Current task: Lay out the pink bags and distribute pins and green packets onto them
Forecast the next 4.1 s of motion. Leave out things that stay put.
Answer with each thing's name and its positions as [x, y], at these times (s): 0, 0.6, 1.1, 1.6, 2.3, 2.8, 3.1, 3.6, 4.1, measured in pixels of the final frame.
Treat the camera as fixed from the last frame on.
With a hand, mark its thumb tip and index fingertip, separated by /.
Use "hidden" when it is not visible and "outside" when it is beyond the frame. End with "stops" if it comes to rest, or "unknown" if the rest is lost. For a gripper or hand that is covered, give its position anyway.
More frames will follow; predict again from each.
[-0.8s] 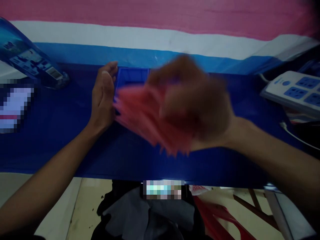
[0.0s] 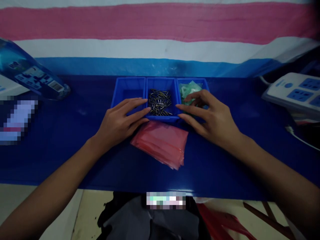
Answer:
stack of pink plastic bags: [161, 143] [161, 143] [158, 143] [156, 141] [155, 139] [153, 135] [138, 141] [139, 143] [139, 147]
left hand: [147, 121]/[152, 110] [146, 118]/[151, 107] [144, 124]/[148, 122] [145, 125]/[146, 124] [143, 126]/[133, 145] [151, 147]/[145, 120] [138, 146]/[130, 120] [127, 137]/[127, 126] [125, 139]/[117, 117]
right hand: [182, 119]/[177, 107] [184, 121]/[177, 115] [164, 175]/[165, 147] [174, 151]/[166, 148] [166, 154]/[163, 141] [147, 164]/[161, 131] [142, 177]/[136, 139] [143, 171]/[130, 133] [155, 168]/[134, 150]

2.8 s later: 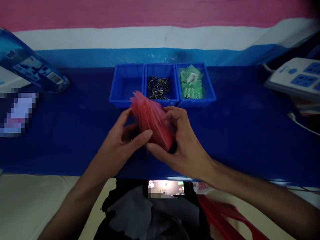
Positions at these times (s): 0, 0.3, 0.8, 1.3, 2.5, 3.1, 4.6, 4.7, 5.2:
stack of pink plastic bags: [153, 121] [138, 129] [139, 132] [139, 136] [150, 133] [142, 131] [157, 125] [158, 125] [163, 126]
left hand: [151, 133]/[144, 108] [138, 133]/[129, 109] [127, 126]/[126, 116] [125, 128]/[117, 107] [110, 120]/[106, 115] [123, 121]/[113, 107] [172, 144]/[179, 133] [172, 142]/[178, 130] [166, 140]/[172, 126]
right hand: [147, 149]/[160, 118] [142, 163]/[136, 127] [144, 160]/[130, 121] [156, 156]/[134, 139] [172, 128]/[158, 123] [146, 160]/[135, 126] [193, 143]/[187, 126] [190, 143]/[186, 124] [184, 141]/[176, 121]

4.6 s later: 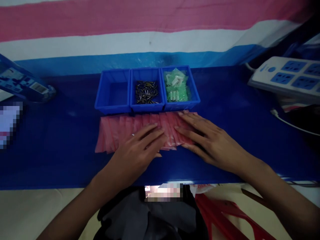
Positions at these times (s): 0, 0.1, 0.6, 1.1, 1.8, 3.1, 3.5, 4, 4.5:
stack of pink plastic bags: [147, 129] [148, 130] [153, 130] [151, 130] [154, 129] [155, 128] [151, 129] [147, 130] [150, 130]
left hand: [162, 149]/[167, 137] [162, 146]/[167, 133] [155, 145]/[160, 131] [144, 143]/[145, 128] [110, 135]/[100, 124] [155, 141]/[156, 130] [147, 142]/[149, 129] [114, 148]/[116, 132] [134, 146]/[135, 133]
right hand: [184, 145]/[176, 129] [181, 146]/[175, 127] [175, 144]/[165, 125] [164, 142]/[154, 129] [138, 145]/[128, 131] [173, 146]/[165, 126] [171, 145]/[163, 127] [167, 146]/[153, 130] [151, 90]/[147, 90]

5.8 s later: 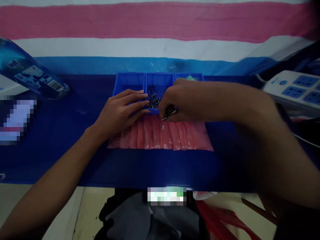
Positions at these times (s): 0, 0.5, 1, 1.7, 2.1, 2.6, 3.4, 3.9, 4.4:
handful of metal pins: [169, 113] [161, 123] stops
smartphone with lit game screen: [166, 195] [166, 195] [166, 195] [160, 198] [159, 210] [152, 210] [148, 199] stops
left hand: [147, 112]/[149, 105] [151, 111]/[151, 102] [139, 209]/[147, 191] [136, 211]/[147, 190] [130, 224]/[141, 197] [122, 225]/[133, 194] [124, 206]/[136, 185] [119, 207]/[128, 185] [122, 203]/[127, 188]

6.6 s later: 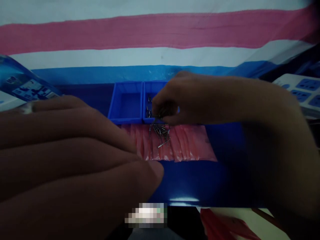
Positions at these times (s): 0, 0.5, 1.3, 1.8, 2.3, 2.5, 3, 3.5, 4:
handful of metal pins: [166, 111] [160, 125] [158, 130] stops
right hand: [169, 119]/[165, 123] [166, 127]/[172, 133] [157, 114]/[157, 113] [158, 107]/[154, 111] [159, 105]/[159, 111] [160, 123]/[158, 130] [154, 108]/[154, 111] [162, 105]/[160, 111] [156, 106]/[154, 109]

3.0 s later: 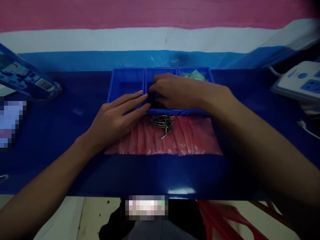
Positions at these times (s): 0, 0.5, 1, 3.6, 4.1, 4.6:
right hand: [156, 99]/[156, 102] [165, 95]/[162, 101] [159, 96]/[156, 100] [161, 91]/[160, 97] [158, 98]/[158, 101] [161, 102]/[162, 108]

